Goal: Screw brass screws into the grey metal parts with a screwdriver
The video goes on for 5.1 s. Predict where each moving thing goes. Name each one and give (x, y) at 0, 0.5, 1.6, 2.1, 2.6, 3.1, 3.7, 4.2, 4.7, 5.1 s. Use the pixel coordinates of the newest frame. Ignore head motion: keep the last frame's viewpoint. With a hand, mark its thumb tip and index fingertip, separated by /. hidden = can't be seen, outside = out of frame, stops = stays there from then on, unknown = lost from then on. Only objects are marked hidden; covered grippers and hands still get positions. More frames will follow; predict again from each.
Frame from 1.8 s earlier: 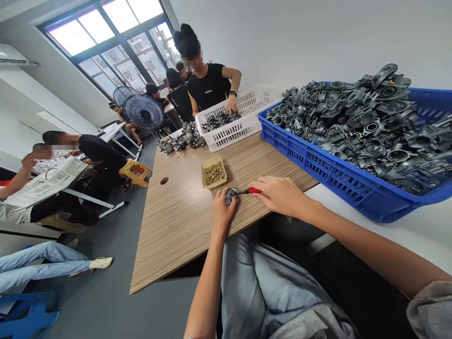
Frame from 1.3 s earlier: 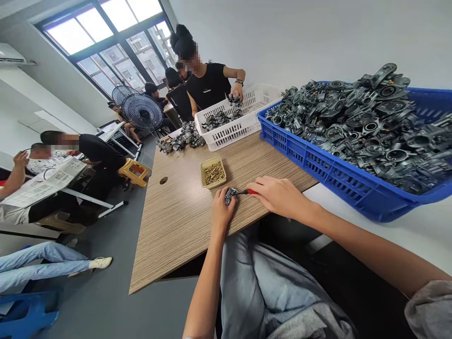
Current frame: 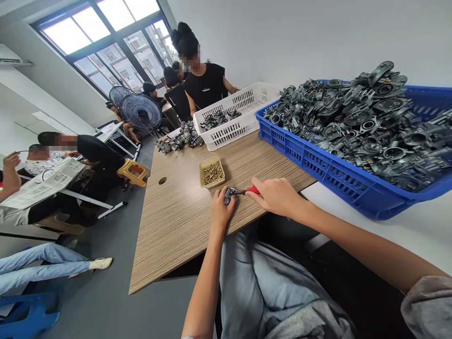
red-handled screwdriver: (249, 190) (251, 186) (249, 188) (248, 189) (247, 191) (247, 191) (247, 192) (246, 193) (250, 181) (256, 177)
right hand: (248, 192)/(256, 190) (253, 187)/(256, 187) (251, 189)/(251, 188) (252, 191)/(251, 190) (250, 196)/(249, 191) (248, 196)/(249, 190) (248, 196)/(250, 189) (252, 194)/(247, 195) (254, 184)/(252, 180) (261, 180)/(259, 175)

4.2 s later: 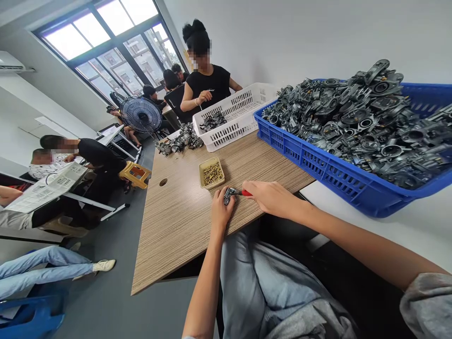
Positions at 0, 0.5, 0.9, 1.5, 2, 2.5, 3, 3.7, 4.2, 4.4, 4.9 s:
red-handled screwdriver: (245, 193) (249, 181) (256, 177) (254, 181) (258, 192) (256, 194) stops
right hand: (251, 194)/(246, 195) (253, 184)/(250, 180) (260, 180)/(258, 175) (257, 183)/(261, 186) (262, 189)/(268, 201) unknown

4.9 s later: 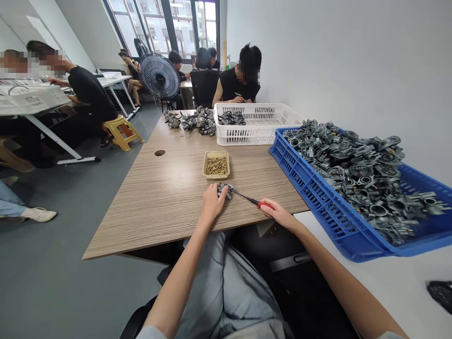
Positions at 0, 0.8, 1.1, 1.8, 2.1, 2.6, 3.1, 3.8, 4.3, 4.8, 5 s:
red-handled screwdriver: (255, 202) (255, 202) (254, 202) (256, 200) (258, 200) (260, 198) (263, 197) (259, 203) stops
left hand: (225, 187)/(223, 190) (225, 186)/(222, 190) (224, 186)/(223, 189) (226, 187)/(224, 187) (226, 189)/(224, 186) (228, 190)/(223, 181) stops
right hand: (259, 205)/(260, 211) (258, 207)/(258, 208) (257, 207)/(258, 209) (261, 201)/(259, 211) (264, 200)/(262, 213) (267, 198)/(263, 209) (270, 196)/(266, 208) (267, 198)/(266, 217) stops

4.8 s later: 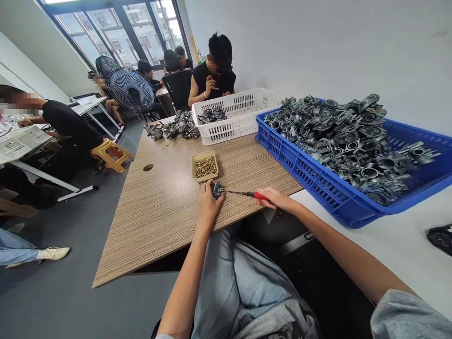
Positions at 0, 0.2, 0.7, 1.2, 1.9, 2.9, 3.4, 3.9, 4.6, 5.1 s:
right hand: (255, 188)/(258, 206) (255, 189)/(258, 206) (252, 198)/(258, 198) (253, 189)/(255, 201) (253, 191)/(260, 197) stops

